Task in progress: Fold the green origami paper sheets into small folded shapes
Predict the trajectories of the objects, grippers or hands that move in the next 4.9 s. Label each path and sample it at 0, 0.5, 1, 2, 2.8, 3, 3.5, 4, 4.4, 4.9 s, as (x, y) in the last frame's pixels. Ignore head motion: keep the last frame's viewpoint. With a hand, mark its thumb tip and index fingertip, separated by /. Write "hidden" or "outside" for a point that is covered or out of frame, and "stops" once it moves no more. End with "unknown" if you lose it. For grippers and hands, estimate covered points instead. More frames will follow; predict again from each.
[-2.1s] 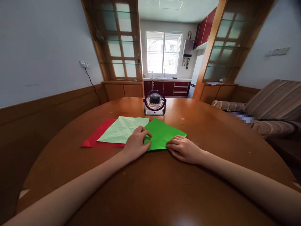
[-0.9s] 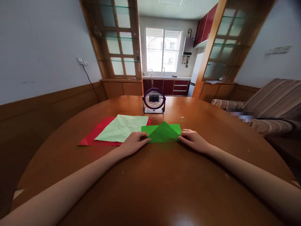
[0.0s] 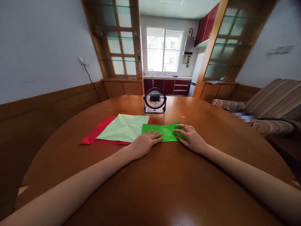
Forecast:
left hand: (155, 143)/(164, 140) (169, 148)/(169, 138) (167, 136)/(166, 128) (161, 150)/(162, 139) (141, 142)/(138, 151) (139, 140)/(139, 149) (144, 143)/(150, 142) (150, 146)/(152, 146) (167, 144)/(168, 140) (162, 141)/(162, 143)
right hand: (177, 137)/(174, 133) (178, 139)/(169, 136) (178, 140)/(169, 136) (174, 145)/(164, 141) (181, 144)/(174, 144) (182, 143)/(176, 145) (182, 143)/(177, 144) (189, 143)/(187, 145) (188, 142)/(187, 145) (183, 146)/(177, 140)

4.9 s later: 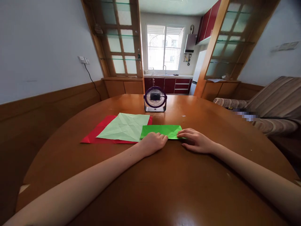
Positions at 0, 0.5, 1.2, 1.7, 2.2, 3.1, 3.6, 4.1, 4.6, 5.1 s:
bright green origami paper: (163, 132) (166, 137) (165, 139) (164, 137) (166, 137) (165, 136) (167, 139) stops
right hand: (184, 145)/(177, 139) (185, 148)/(173, 144) (184, 155)/(175, 153) (183, 143)/(183, 148) (179, 135)/(183, 141) (175, 136)/(174, 137) (180, 158)/(173, 156) (183, 156)/(176, 154) (180, 142)/(180, 147) (172, 139)/(172, 131)

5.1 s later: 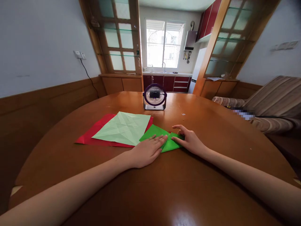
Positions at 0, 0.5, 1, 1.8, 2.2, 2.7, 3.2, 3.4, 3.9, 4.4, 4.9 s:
left hand: (162, 150)/(169, 140) (162, 150)/(170, 142) (166, 149)/(170, 143) (168, 150)/(171, 138) (168, 152)/(171, 139) (166, 145)/(171, 139) (165, 146)/(171, 135) (165, 145)/(169, 136) (166, 146)/(170, 135) (167, 148)/(172, 138) (169, 152)/(173, 140)
right hand: (173, 138)/(173, 130) (173, 138)/(171, 138) (173, 138)/(170, 138) (174, 138)/(172, 138) (174, 138)/(171, 138) (175, 137)/(173, 138) (174, 138)/(171, 138) (174, 138)/(171, 137) (174, 138)/(171, 137) (174, 138)/(171, 137) (177, 137)/(174, 137)

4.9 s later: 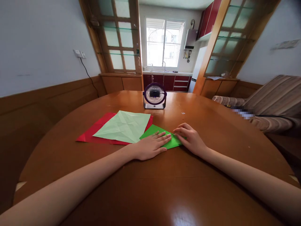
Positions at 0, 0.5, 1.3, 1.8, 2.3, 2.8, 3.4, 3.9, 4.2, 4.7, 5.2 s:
bright green origami paper: (166, 138) (166, 137) (167, 138) (166, 138) (166, 136) (169, 144) (168, 144) (170, 139) stops
left hand: (168, 150)/(172, 138) (168, 149)/(172, 139) (167, 149)/(172, 138) (169, 152)/(172, 138) (164, 144)/(163, 146) (157, 139)/(159, 144) (161, 144)/(162, 143) (163, 147)/(165, 139) (162, 148)/(170, 146) stops
right hand: (177, 135)/(173, 135) (174, 155)/(165, 151) (193, 147)/(191, 150) (195, 144)/(195, 148) (192, 140)/(188, 143) (176, 128)/(172, 126) (172, 137)/(169, 131) (171, 130)/(173, 127) (171, 129)/(173, 125) stops

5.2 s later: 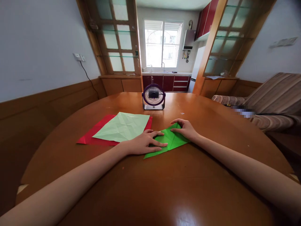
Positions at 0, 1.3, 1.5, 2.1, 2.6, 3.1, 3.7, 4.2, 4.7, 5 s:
bright green origami paper: (169, 140) (168, 141) (168, 140) (165, 144) stops
left hand: (161, 150)/(168, 148) (160, 143)/(162, 142) (161, 148)/(164, 143) (161, 147)/(163, 143) (160, 147)/(163, 143) (161, 147)/(164, 141) (160, 148)/(168, 144) (160, 148)/(168, 145) (159, 148)/(168, 144) (159, 148)/(167, 142)
right hand: (171, 130)/(171, 124) (171, 130)/(171, 124) (170, 130)/(172, 127) (177, 137)/(172, 138) (179, 141)/(171, 141) (179, 143)/(169, 143) (179, 149)/(168, 147) (179, 151)/(169, 146) (178, 151)/(169, 146) (178, 150)/(168, 143)

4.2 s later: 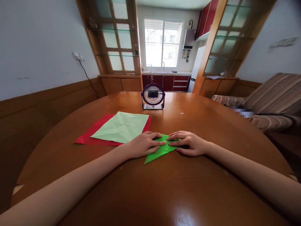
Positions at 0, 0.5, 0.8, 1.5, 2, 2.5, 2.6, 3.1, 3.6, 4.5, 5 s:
bright green origami paper: (163, 147) (163, 147) (163, 146) (168, 140) (167, 140) (165, 143) (164, 144) (164, 145) stops
left hand: (159, 148)/(167, 145) (159, 148)/(167, 145) (159, 148)/(166, 143) (159, 148)/(162, 142) (159, 148)/(162, 142) (159, 148)/(162, 142) (159, 148)/(162, 142) (158, 148)/(163, 142) (159, 148)/(163, 142) (160, 148)/(165, 137) (159, 149)/(167, 141)
right hand: (178, 151)/(168, 147) (178, 151)/(168, 147) (177, 151)/(167, 143) (177, 128)/(175, 132) (170, 130)/(172, 131) (173, 133)/(175, 135) (174, 135)/(172, 136) (173, 142)/(170, 141) (174, 142)/(169, 141) (179, 147)/(169, 146) (180, 150)/(168, 149)

